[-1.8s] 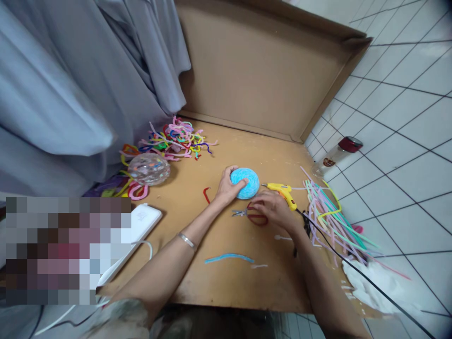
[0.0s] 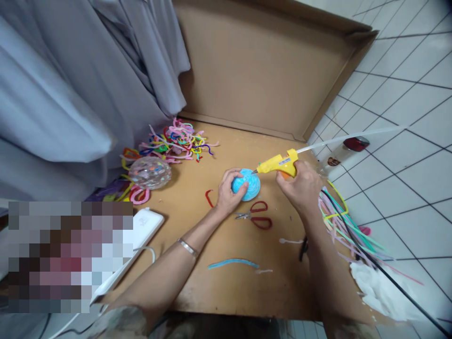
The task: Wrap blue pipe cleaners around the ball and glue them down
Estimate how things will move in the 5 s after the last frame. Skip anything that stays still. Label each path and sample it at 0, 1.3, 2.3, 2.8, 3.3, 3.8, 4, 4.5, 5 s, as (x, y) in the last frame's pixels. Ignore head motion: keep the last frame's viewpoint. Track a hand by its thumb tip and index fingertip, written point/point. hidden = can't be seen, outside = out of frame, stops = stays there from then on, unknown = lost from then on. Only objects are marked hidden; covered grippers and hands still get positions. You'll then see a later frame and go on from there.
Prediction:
right hand: (280, 172)/(287, 168) (273, 176)/(279, 173) (275, 176)/(280, 172) (275, 176)/(278, 173) (276, 177)/(279, 172) (274, 176)/(280, 180) (275, 176)/(278, 177) (278, 177)/(279, 172) (281, 175)/(288, 178)

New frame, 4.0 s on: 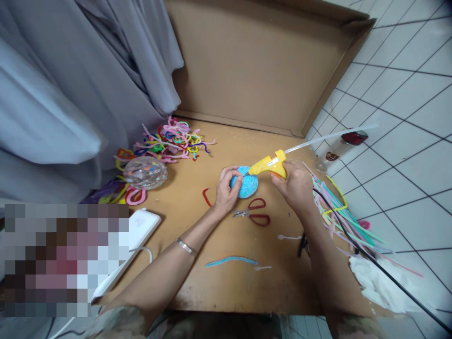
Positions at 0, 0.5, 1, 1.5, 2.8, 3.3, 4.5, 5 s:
yellow hot glue gun: (270, 165) (270, 164) (281, 164) (279, 181) (286, 187) stops
left hand: (241, 177)/(241, 178) (241, 178)/(241, 178) (240, 178)/(241, 178) (247, 186)/(242, 176) (252, 189)/(247, 177) (251, 186)/(248, 180) (249, 185)/(246, 179) (249, 182)/(247, 179)
right hand: (273, 172)/(276, 173) (275, 174)/(276, 168) (279, 172)/(286, 174) (278, 183)/(289, 182) (253, 183)/(259, 181) (253, 185)/(259, 183) (252, 179)/(258, 184) (250, 180)/(259, 183)

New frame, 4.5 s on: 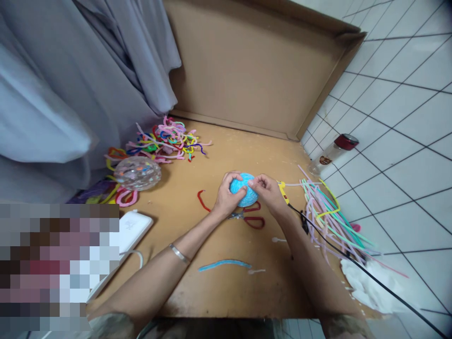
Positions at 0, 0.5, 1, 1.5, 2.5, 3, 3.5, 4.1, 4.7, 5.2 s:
left hand: (244, 187)/(241, 182) (244, 184)/(243, 181) (245, 187)/(241, 181) (242, 185)/(237, 179) (240, 180)/(233, 174) (239, 178)/(233, 172) (247, 186)/(236, 174) (249, 195)/(234, 169) (244, 185)/(227, 167) (246, 189)/(231, 170)
right hand: (248, 182)/(253, 187) (246, 183)/(255, 185) (251, 179)/(254, 186) (244, 181)/(254, 176) (260, 177)/(252, 171) (247, 192)/(245, 182) (255, 192)/(255, 180) (241, 201)/(240, 182) (248, 194)/(256, 177) (251, 191)/(258, 177)

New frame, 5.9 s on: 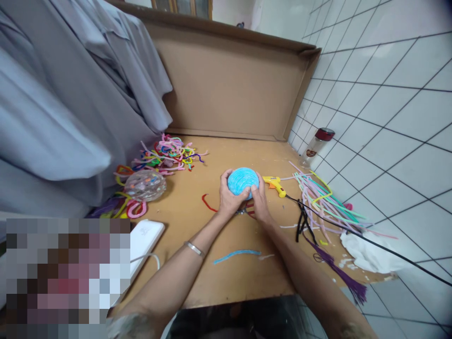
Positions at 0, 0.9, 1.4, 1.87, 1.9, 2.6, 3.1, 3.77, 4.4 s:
left hand: (249, 188)/(231, 171) (245, 186)/(229, 170) (248, 190)/(235, 171) (238, 179)/(224, 169) (238, 179)/(225, 169) (241, 180)/(229, 171) (236, 179)/(230, 171) (239, 179)/(229, 170) (246, 187)/(230, 171)
right hand: (253, 185)/(255, 172) (248, 177)/(248, 171) (247, 179)/(251, 173) (245, 178)/(247, 167) (245, 178)/(247, 167) (243, 180)/(250, 168) (244, 180)/(251, 170) (244, 179)/(254, 168) (249, 177)/(257, 169)

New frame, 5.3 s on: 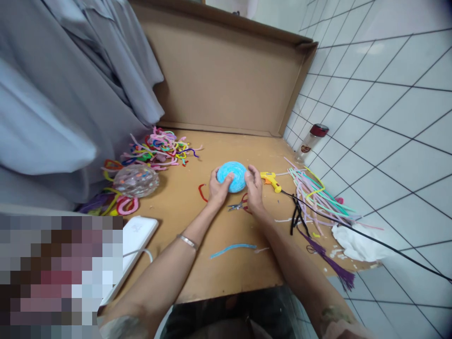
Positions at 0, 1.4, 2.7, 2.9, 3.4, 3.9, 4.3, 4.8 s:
blue pipe-cleaner-wrapped ball: (232, 177) (239, 177) (240, 175) (242, 174) (241, 176) (243, 174) (241, 175) (239, 176)
right hand: (247, 173)/(248, 166) (240, 175)/(250, 166) stops

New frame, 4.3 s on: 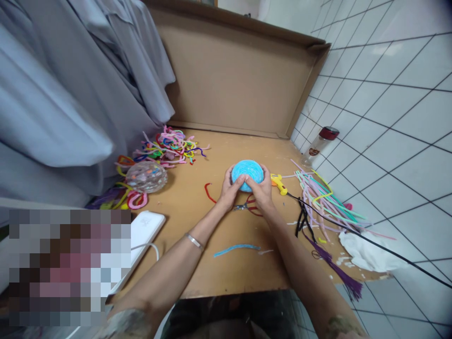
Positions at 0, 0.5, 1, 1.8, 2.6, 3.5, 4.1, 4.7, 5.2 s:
blue pipe-cleaner-wrapped ball: (247, 175) (245, 177) (242, 178) (243, 179) (242, 178) (238, 179) (239, 181) (238, 183) (240, 180)
right hand: (244, 176)/(259, 164) (245, 175)/(256, 163) (254, 171)/(254, 163) (245, 175)/(253, 164) (251, 171)/(252, 162) (247, 177)/(243, 165) (254, 169)/(250, 149) (235, 176)/(227, 167) (266, 168)/(268, 152)

